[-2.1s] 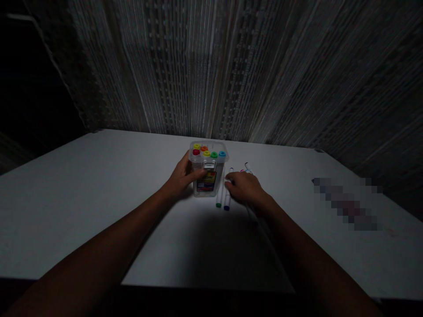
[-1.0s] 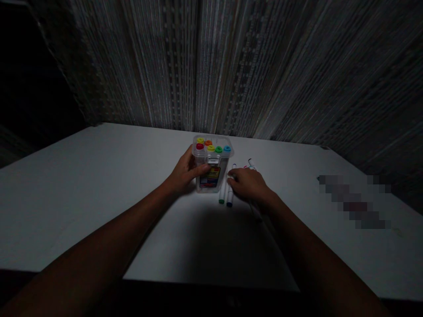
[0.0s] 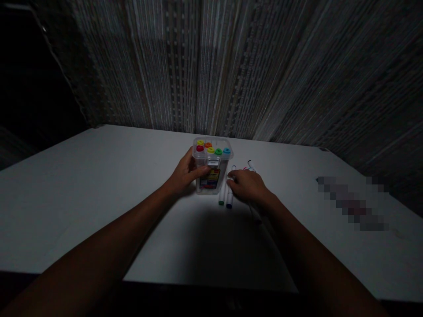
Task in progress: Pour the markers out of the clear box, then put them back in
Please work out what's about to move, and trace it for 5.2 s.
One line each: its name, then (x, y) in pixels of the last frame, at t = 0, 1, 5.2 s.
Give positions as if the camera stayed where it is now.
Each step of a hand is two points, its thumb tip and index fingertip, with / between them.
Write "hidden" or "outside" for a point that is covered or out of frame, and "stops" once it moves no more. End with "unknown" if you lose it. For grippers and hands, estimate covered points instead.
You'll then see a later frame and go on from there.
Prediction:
left hand: (211, 168)/(210, 151) (211, 167)/(211, 151) (187, 146)/(192, 147)
right hand: (229, 179)/(228, 179) (228, 179)/(228, 178) (270, 176)/(266, 173)

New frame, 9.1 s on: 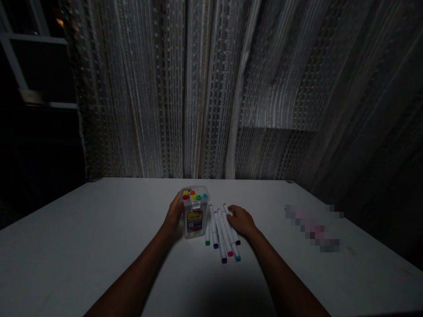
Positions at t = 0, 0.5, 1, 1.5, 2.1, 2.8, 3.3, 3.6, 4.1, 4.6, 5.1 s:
clear plastic marker box: (195, 213) (195, 213) (196, 214) (194, 215) (186, 215) stops
white marker with purple caps: (220, 238) (220, 238) (220, 238) (220, 238) (220, 238) (211, 220) (200, 171) (183, 197) (185, 209) stops
white marker with black caps: (231, 225) (235, 227) (237, 228) stops
left hand: (185, 196)/(191, 191) (195, 206)/(194, 195) (197, 215)/(196, 200) (195, 216)/(195, 197) (185, 209)/(185, 182) (189, 213)/(188, 186) (189, 214)/(190, 189) (189, 213)/(190, 188) (191, 213)/(190, 188) stops

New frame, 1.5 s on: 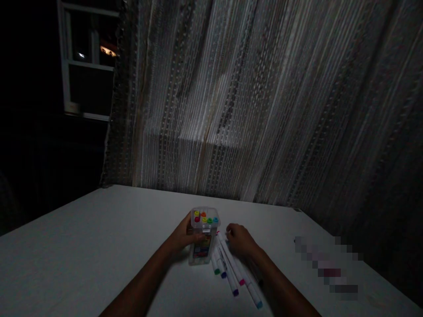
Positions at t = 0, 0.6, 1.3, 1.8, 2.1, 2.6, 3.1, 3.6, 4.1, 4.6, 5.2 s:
white marker with purple caps: (227, 269) (227, 269) (217, 243) (217, 193) (197, 216) (196, 229) (195, 232) stops
left hand: (204, 237)/(204, 217) (196, 229)/(195, 199) (199, 233)/(198, 204) (200, 234)/(201, 208) stops
right hand: (229, 234)/(224, 230) (202, 235)/(206, 208) (220, 244)/(217, 238) (222, 181)/(226, 182) (197, 200)/(199, 208) (198, 212)/(199, 217) (198, 219)/(188, 217) (200, 220)/(196, 216) (196, 214)/(194, 214) (202, 217)/(200, 216) (210, 206)/(208, 202)

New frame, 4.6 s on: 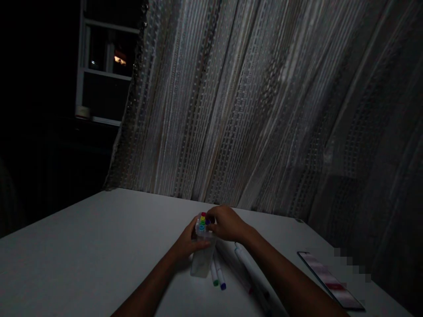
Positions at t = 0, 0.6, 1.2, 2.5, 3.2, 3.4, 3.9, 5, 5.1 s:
clear plastic marker box: (204, 246) (205, 245) (207, 246) (207, 248) (211, 252) (211, 250) (213, 248) (209, 247) (210, 246)
white marker with purple caps: (208, 240) (207, 242) (208, 242) (211, 243) (218, 248) (218, 247) (219, 245) (214, 243) (214, 243)
left hand: (210, 243)/(208, 215) (211, 243)/(208, 216) (211, 244)/(209, 217) (201, 225)/(194, 234) (202, 214)/(204, 215) (202, 218)/(201, 210) (212, 237)/(207, 209) (203, 217)/(208, 216) (203, 218)/(209, 216)
right hand: (210, 225)/(207, 224) (218, 214)/(215, 210) (219, 255)/(217, 251) (215, 250)/(214, 249) (216, 253)/(215, 244) (219, 250)/(218, 242) (217, 249)/(220, 245) (236, 238)/(233, 234) (239, 242)/(238, 237)

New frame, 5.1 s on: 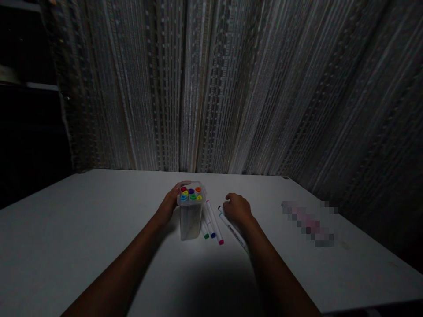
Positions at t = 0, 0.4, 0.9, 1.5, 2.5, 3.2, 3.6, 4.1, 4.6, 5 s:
white marker with light blue caps: (237, 237) (230, 247) (225, 241) (219, 227) (217, 224) stops
white marker with black caps: (232, 225) (230, 230) (226, 222) (222, 218) (220, 221) (221, 223) stops
right hand: (225, 203)/(226, 199) (224, 208)/(223, 205) (217, 211)/(221, 207) (214, 206)/(219, 204) (217, 206)/(218, 201) (218, 211)/(218, 203) (212, 209)/(218, 204) stops

